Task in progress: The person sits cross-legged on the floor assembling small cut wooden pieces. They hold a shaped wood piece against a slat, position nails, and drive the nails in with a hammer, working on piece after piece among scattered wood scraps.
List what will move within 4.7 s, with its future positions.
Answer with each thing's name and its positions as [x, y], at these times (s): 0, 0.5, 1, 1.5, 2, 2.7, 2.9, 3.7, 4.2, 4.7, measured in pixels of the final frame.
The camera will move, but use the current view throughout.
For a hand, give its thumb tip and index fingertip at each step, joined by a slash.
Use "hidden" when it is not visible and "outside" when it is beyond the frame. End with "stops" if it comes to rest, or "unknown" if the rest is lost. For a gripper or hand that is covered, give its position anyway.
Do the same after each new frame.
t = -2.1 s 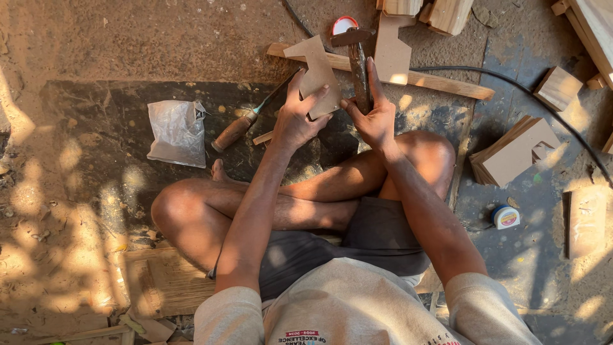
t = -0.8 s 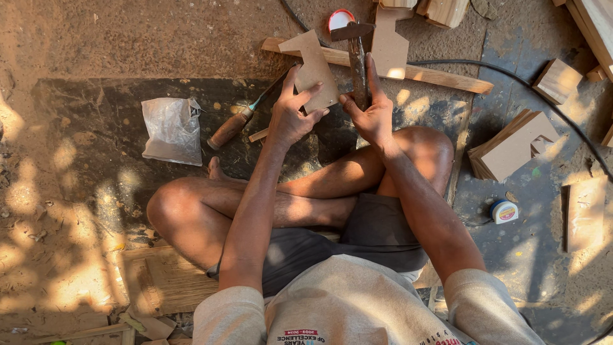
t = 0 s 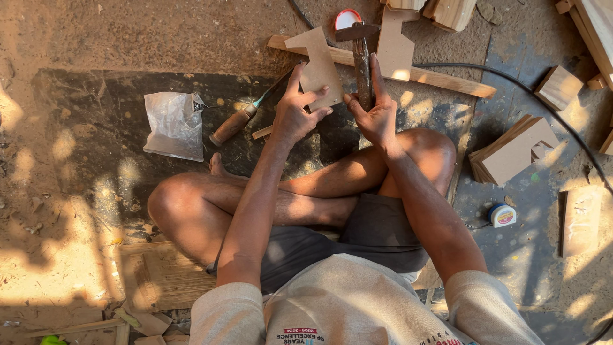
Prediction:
wooden-handled hammer: [361, 58] [370, 59] [375, 107] [357, 108] [362, 105] [353, 109] [387, 104] [393, 105] [353, 106] [384, 65]
right hand: [348, 97]/[377, 56] [354, 99]/[387, 61] [375, 140]/[387, 113] [374, 135]/[378, 107] [374, 138]/[382, 110] [367, 144]/[367, 116] [378, 138]/[395, 115] [377, 138]/[391, 115] [366, 137]/[373, 106] [362, 100]/[399, 66]

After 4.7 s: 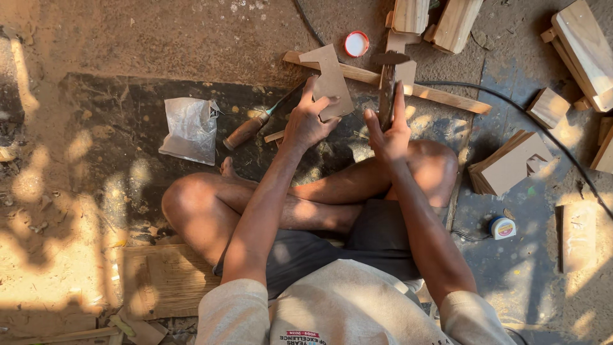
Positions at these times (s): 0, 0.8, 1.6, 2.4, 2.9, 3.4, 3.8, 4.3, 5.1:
wooden-handled hammer: [388, 83] [365, 73] [368, 73] [366, 76] [365, 78] [364, 78] [368, 78] [362, 122] [359, 121]
left hand: [340, 123]/[335, 97] [324, 124]/[321, 82] [230, 103]/[231, 100] [323, 114]/[324, 110] [325, 120]/[324, 118] [324, 121]/[325, 117] [328, 120]/[327, 118] [332, 117]/[325, 110] [335, 115]/[326, 108]
right hand: [367, 115]/[402, 85] [347, 105]/[377, 69] [350, 104]/[379, 69] [349, 106]/[378, 73] [347, 107]/[378, 74] [347, 107]/[377, 75] [358, 107]/[381, 78] [367, 153]/[374, 126] [371, 151]/[375, 126]

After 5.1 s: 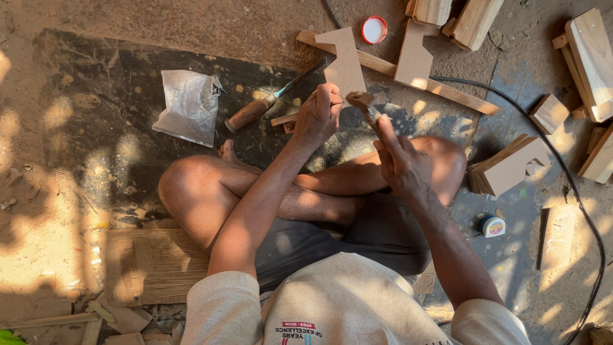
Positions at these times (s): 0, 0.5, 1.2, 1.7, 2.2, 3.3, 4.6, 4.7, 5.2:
wooden-handled hammer: [369, 112] [371, 111] [364, 116] [384, 109] [395, 67] [393, 89] [387, 106] [416, 112] [365, 114]
left hand: [342, 103]/[334, 95] [342, 106]/[333, 94] [344, 106]/[333, 92] [341, 105]/[333, 90] [336, 105]/[333, 80] [342, 111]/[330, 64] [341, 112]/[329, 60] stops
right hand: [377, 144]/[386, 118] [380, 143]/[387, 115] [382, 148]/[383, 122] [387, 141]/[398, 115] [368, 100]/[410, 70] [387, 119]/[409, 90] [391, 141]/[405, 114] [399, 141]/[420, 118] [385, 139]/[398, 112]

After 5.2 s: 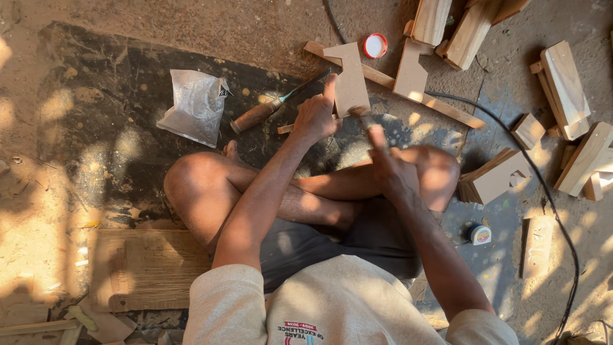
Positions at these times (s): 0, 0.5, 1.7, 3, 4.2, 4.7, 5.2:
wooden-handled hammer: [367, 124] [374, 118] [402, 129] [380, 138] stops
wooden assembly of notched panel and slat: [351, 80] [349, 79] [339, 81] [331, 106] [296, 118] [297, 120] [299, 127]
left hand: [338, 121]/[328, 73] [335, 121]/[328, 72] [333, 116]/[320, 68] [311, 122]/[309, 105] [264, 100]/[247, 83] [261, 112]/[249, 95] [267, 108]/[258, 93]
right hand: [383, 148]/[397, 123] [379, 154]/[387, 128] [384, 151]/[418, 128] [349, 143]/[351, 116] [332, 118]/[319, 112] [367, 71]/[381, 46] [360, 58]/[376, 32]

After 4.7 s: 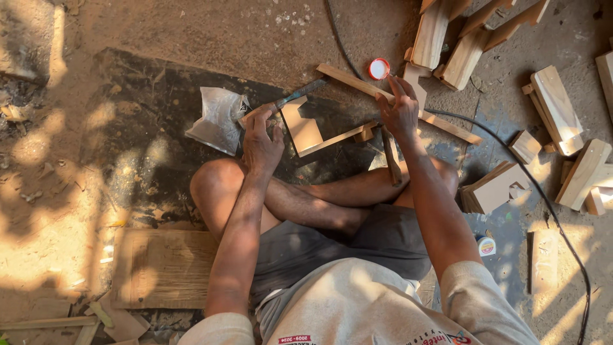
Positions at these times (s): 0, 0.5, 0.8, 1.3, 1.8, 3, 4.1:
left hand: [278, 127]/[268, 112] [283, 124]/[276, 110] [283, 125]/[276, 112] [284, 125]/[277, 114] [284, 121]/[277, 111] [293, 115]/[284, 106] [294, 116]/[285, 107]
right hand: [374, 92]/[387, 70] [367, 81]/[382, 59] [368, 81]/[377, 64] [380, 83]/[379, 69] [389, 107]/[390, 92] [332, 169]/[324, 147] [307, 184]/[306, 155]

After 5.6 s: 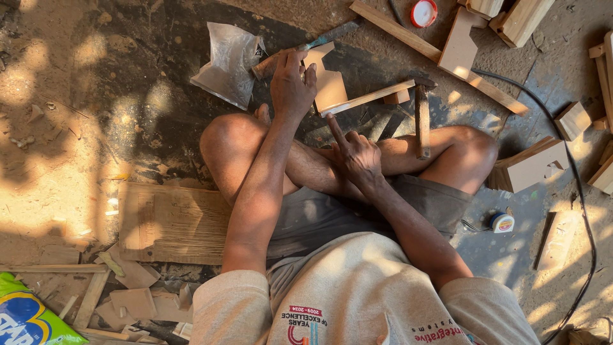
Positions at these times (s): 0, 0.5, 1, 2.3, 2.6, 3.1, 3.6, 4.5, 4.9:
wooden assembly of notched panel and slat: [334, 89] [334, 89] [335, 89] [344, 90] [340, 90] [393, 91] stops
flat notched wooden panel: hidden hidden hidden [451, 43] [450, 54] [347, 89] [325, 68] [329, 83] [325, 72]
left hand: [314, 65]/[305, 53] [313, 66]/[305, 54] [313, 66]/[305, 55] [307, 73]/[301, 60] [308, 73]/[301, 64] [335, 95]/[339, 86] [312, 75]/[314, 71] [318, 88]/[318, 80] [330, 98]/[308, 54]
right hand: [333, 146]/[337, 115] [342, 140]/[347, 106] [343, 136]/[347, 111] [434, 51]/[511, 33] [460, 63]/[505, 53] [384, 102]/[412, 61] [416, 33]/[428, 11] [381, 76]/[394, 40] [343, 84]/[350, 39]

